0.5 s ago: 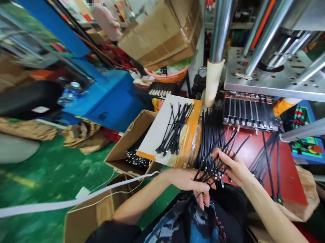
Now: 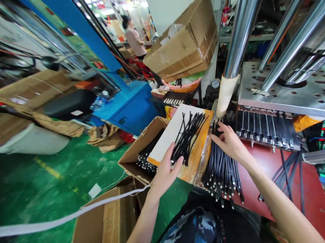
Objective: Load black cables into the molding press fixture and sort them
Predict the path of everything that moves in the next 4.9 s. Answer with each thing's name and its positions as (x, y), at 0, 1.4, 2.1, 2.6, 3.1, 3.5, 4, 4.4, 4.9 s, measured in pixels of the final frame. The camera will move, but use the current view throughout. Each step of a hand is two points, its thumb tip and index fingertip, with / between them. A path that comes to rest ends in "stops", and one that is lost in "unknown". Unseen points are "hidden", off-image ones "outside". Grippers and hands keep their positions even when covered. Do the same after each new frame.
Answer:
few black cables: hidden (256, 179) (188, 139) hidden hidden hidden hidden hidden hidden
pair of black cables: hidden hidden hidden hidden hidden (262, 177) (275, 190) (272, 184) (263, 184)
left hand: (182, 156)/(176, 143) (260, 164)/(268, 172) (180, 165)/(177, 155) (222, 189)/(225, 187) (245, 186)/(245, 179) (266, 192)/(257, 193) (282, 210)/(276, 215) (268, 187)/(268, 176) (268, 179)/(266, 179)

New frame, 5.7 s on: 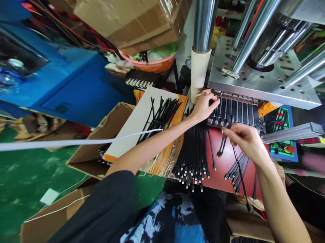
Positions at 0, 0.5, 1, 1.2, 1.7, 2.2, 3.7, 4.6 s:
pair of black cables: (223, 128) (221, 113) (220, 114) (220, 112) (217, 116) (219, 109) stops
pair of black cables: hidden hidden hidden hidden hidden (221, 171) (230, 179) (231, 122)
left hand: (217, 101)/(216, 101) (208, 128)/(215, 122) (215, 134)/(220, 120) (221, 125)/(221, 110) (222, 99)/(219, 98) (206, 189)/(210, 177) (237, 165)/(236, 167) (219, 102)/(220, 99)
right hand: (221, 133)/(228, 141) (215, 99)/(220, 106) (226, 109)/(220, 106) (228, 115)/(221, 106) (228, 95)/(224, 92) (216, 169)/(217, 176) (226, 180)/(220, 177) (234, 123)/(239, 133)

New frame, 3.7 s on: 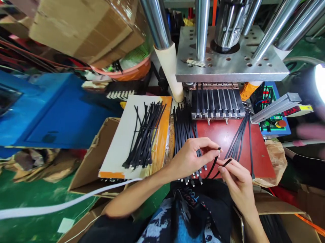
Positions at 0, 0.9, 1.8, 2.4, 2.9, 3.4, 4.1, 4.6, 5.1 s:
pair of black cables: (217, 166) (214, 112) (212, 104) (212, 104) (211, 99) stops
pair of black cables: hidden hidden hidden hidden (207, 170) (218, 156) (230, 157) (227, 165) (226, 155)
left hand: (222, 152)/(223, 154) (201, 94)/(200, 91) (215, 125)/(216, 108) (210, 96)/(212, 90) (205, 184)/(206, 169) (222, 167)/(224, 173) (230, 174)/(234, 184) (237, 153)/(237, 160) (238, 142)/(232, 145)
right hand: (218, 168)/(212, 167) (214, 111)/(223, 120) (221, 107)/(212, 100) (219, 95)/(214, 92) (215, 183)/(217, 186) (231, 160)/(234, 168) (230, 175)/(224, 172) (227, 169)/(220, 168) (219, 156)/(223, 165)

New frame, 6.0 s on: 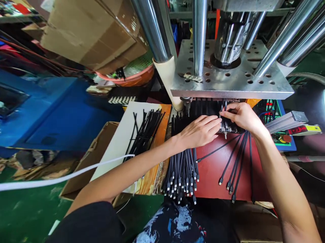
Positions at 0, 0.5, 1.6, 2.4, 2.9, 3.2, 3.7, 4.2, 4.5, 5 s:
pair of black cables: hidden hidden (226, 152) (218, 176) (234, 185) (231, 189) (224, 182) (239, 149) (233, 117) (235, 117)
left hand: (216, 135)/(221, 129) (226, 141)/(226, 123) (188, 150)/(185, 156) (222, 192)/(221, 202) (222, 223)/(215, 225) (238, 195)/(239, 195) (244, 195)/(231, 190) (228, 114)/(224, 118) (229, 122)/(234, 111) (233, 139)/(236, 125)
right hand: (219, 113)/(224, 117) (232, 118)/(224, 111) (221, 162)/(216, 161) (226, 242)/(204, 240) (231, 189)/(224, 190) (225, 198)/(220, 203) (223, 190)/(223, 202) (237, 163)/(244, 169) (234, 115)/(240, 121) (233, 110)/(231, 105)

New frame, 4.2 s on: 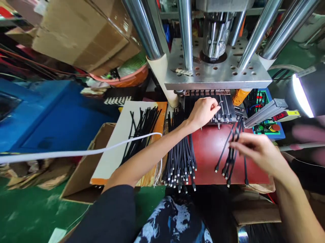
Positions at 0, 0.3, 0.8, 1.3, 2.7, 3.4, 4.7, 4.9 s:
pair of black cables: (231, 138) (225, 109) (227, 110) (225, 107) (227, 108) (227, 108) hidden hidden
left hand: (219, 106)/(216, 110) (220, 113)/(224, 103) (225, 128)/(227, 116) (227, 109)/(225, 97) (179, 180)/(181, 188) (178, 181)/(182, 185) (215, 184)/(211, 181) (214, 183)/(211, 180)
right hand: (228, 147)/(234, 153) (224, 106)/(230, 112) (224, 102)/(222, 98) (233, 105)/(225, 95) (238, 177)/(238, 180) (236, 180)/(233, 180) outside outside

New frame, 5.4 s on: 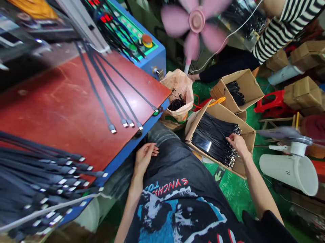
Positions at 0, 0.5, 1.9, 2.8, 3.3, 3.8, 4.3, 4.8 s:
single black cable: (223, 138) (238, 154) hidden hidden hidden hidden hidden hidden
large bundle of black cables: (221, 131) (221, 131) (221, 132) (221, 132) (222, 132) (223, 133) (225, 125) (252, 124)
left hand: (155, 144)/(155, 145) (156, 145)/(156, 145) (155, 145)/(157, 146) (155, 145)/(156, 146) (156, 145)/(156, 147) (162, 146)/(163, 146) (212, 145)/(212, 145) (216, 149)/(224, 137)
right hand: (227, 139)/(230, 139) (238, 152)/(243, 153) (217, 137)/(217, 127) (214, 137)/(216, 134) (212, 137)/(214, 133) (215, 136)/(218, 134) (224, 135)/(223, 131) (238, 138)/(240, 135)

